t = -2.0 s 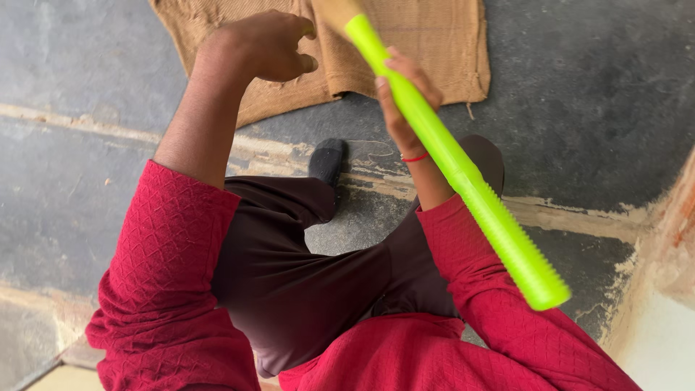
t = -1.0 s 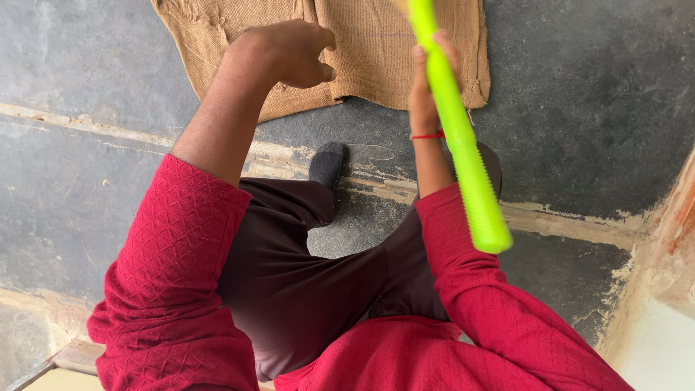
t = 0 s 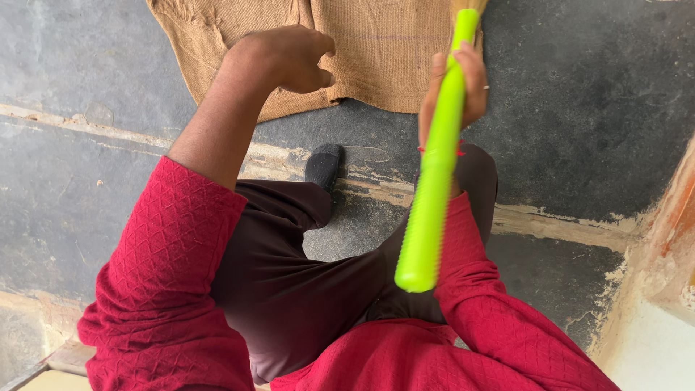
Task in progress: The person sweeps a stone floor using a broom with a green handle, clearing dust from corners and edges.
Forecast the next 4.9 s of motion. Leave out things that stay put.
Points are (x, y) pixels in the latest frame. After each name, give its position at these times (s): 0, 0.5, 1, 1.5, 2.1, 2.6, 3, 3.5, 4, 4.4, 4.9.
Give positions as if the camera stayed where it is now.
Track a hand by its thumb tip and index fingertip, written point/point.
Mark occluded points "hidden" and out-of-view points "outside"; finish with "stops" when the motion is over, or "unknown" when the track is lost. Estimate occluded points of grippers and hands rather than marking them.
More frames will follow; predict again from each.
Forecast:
grass broom with green handle: (453, 83) (397, 128) (410, 114) (439, 117) (459, 133) (483, 139) (453, 113) (527, 127) (530, 131) (496, 148) (545, 133)
left hand: (329, 78)/(326, 46) (337, 80)/(340, 47) (342, 75)/(345, 40) (355, 76)/(361, 40) (365, 79)/(367, 46) (354, 75)/(360, 45) (360, 79)/(361, 46) (354, 76)/(358, 45) (357, 80)/(359, 45) (360, 82)/(361, 46) (355, 78)/(357, 45)
right hand: (441, 56)/(456, 51) (373, 101)/(384, 93) (390, 91)/(395, 76) (419, 87)/(424, 74) (441, 113)/(446, 101) (468, 105)/(481, 97) (431, 99)/(433, 87) (518, 95)/(528, 87) (511, 102)/(516, 97) (482, 111)/(489, 112) (541, 113)/(554, 110)

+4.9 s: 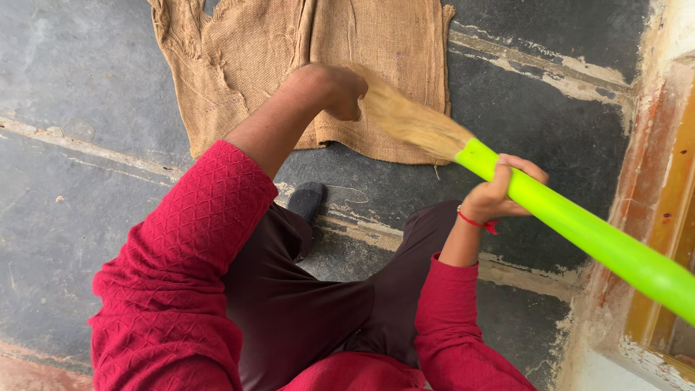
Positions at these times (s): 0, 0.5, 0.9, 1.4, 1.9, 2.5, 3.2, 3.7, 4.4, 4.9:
grass broom with green handle: (508, 180) (486, 153) (442, 143) (441, 131) (447, 130) (400, 124) (455, 134) (486, 163) (472, 185) (490, 179)
left hand: (354, 121)/(357, 95) (358, 119)/(359, 92) (360, 117)/(365, 94) (351, 116)/(354, 90) (343, 116)/(348, 89) (334, 113)/(339, 91) (340, 117)/(344, 90) (357, 117)/(356, 94) (371, 115)/(367, 93) (381, 114)/(379, 93)
right hand: (504, 165)/(514, 163) (476, 134)/(496, 123) (429, 126)/(440, 119) (434, 123)/(449, 109) (438, 119)/(450, 107) (389, 120)/(396, 105) (445, 117)/(454, 108) (472, 141)/(476, 135) (462, 160)/(461, 156) (484, 155)/(497, 151)

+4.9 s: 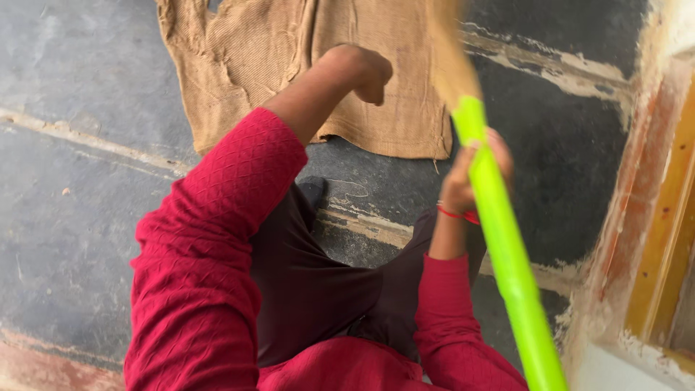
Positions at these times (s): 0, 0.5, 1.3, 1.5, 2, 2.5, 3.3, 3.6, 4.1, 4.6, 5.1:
grass broom with green handle: (483, 165) (462, 138) (419, 118) (428, 114) (423, 117) (428, 107) (462, 127) (444, 135) (533, 162) (524, 159) (399, 149)
left hand: (377, 104)/(376, 85) (367, 106)/(370, 80) (318, 106)/(320, 83) (321, 106)/(322, 83) (328, 101)/(332, 79) (334, 103)/(339, 83) (342, 103)/(346, 79) (351, 105)/(353, 81) (341, 102)/(348, 79) (344, 105)/(346, 81) (284, 127)/(281, 102)
right hand: (478, 142)/(490, 138) (459, 120)/(469, 114) (417, 106)/(427, 94) (423, 105)/(433, 93) (412, 106)/(424, 95) (420, 105)/(430, 90) (451, 114)/(462, 100) (445, 132)/(445, 119) (551, 161)/(562, 152) (539, 147)/(547, 146) (386, 141)/(389, 132)

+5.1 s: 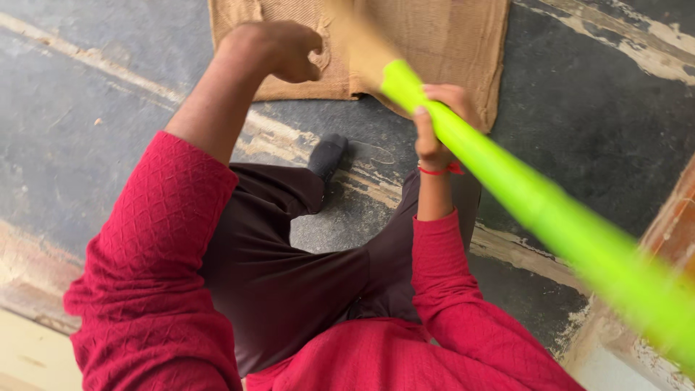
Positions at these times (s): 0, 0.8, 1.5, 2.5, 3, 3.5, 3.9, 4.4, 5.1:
grass broom with green handle: (437, 117) (366, 88) (363, 60) (351, 101) (376, 106) (387, 123) (511, 138) (544, 179) (497, 130)
brown burlap sack: (375, 22) (375, 22) (375, 22) (375, 22) (375, 22) (375, 22) (375, 22) (349, 26) (291, 28)
left hand: (314, 77)/(314, 47) (253, 65)/(253, 36) (235, 81)/(232, 52) (246, 84)/(245, 54) (262, 79)/(260, 47) (289, 71)/(290, 38) (332, 66)/(334, 51) (463, 135)/(469, 120) outside
right hand: (424, 107)/(429, 96) (351, 75)/(352, 68) (353, 51)/(361, 33) (337, 96)/(334, 84) (368, 109)/(370, 92) (381, 127)/(376, 112) (504, 132)/(520, 119) (535, 170)/(555, 163) (489, 138)/(508, 126)

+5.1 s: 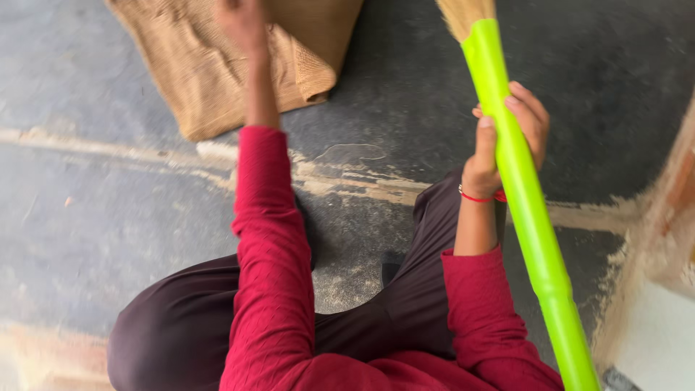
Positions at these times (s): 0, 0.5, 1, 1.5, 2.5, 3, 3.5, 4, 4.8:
grass broom with green handle: (497, 106) (421, 98) (522, 117) (626, 170) (651, 203) (531, 119) (292, 102) outside outside
brown burlap sack: (233, 43) (228, 60) (217, 26) (379, 53) (533, 119) (563, 79) stops
left hand: outside (245, 90)/(228, 82) (326, 73)/(317, 66) (513, 110)/(506, 111) (492, 54)/(486, 56) outside (242, 169)/(261, 175) (23, 297)/(23, 262) outside
right hand: (490, 118)/(510, 99) (410, 97)/(420, 76) (513, 123)/(530, 108) (615, 177)/(643, 170) (635, 212)/(664, 203) (515, 117)/(528, 108) (259, 170)/(269, 122) (425, 349)/(450, 266) outside

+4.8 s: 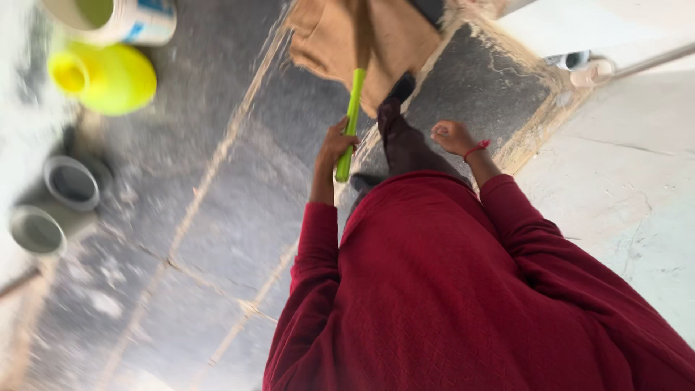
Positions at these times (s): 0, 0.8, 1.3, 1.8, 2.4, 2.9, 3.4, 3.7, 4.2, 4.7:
grass broom with green handle: (356, 92) outside outside outside outside outside outside outside outside outside
left hand: (357, 139)/(348, 114) outside outside outside unknown
right hand: (428, 135)/(430, 129) outside outside outside outside outside outside outside outside outside

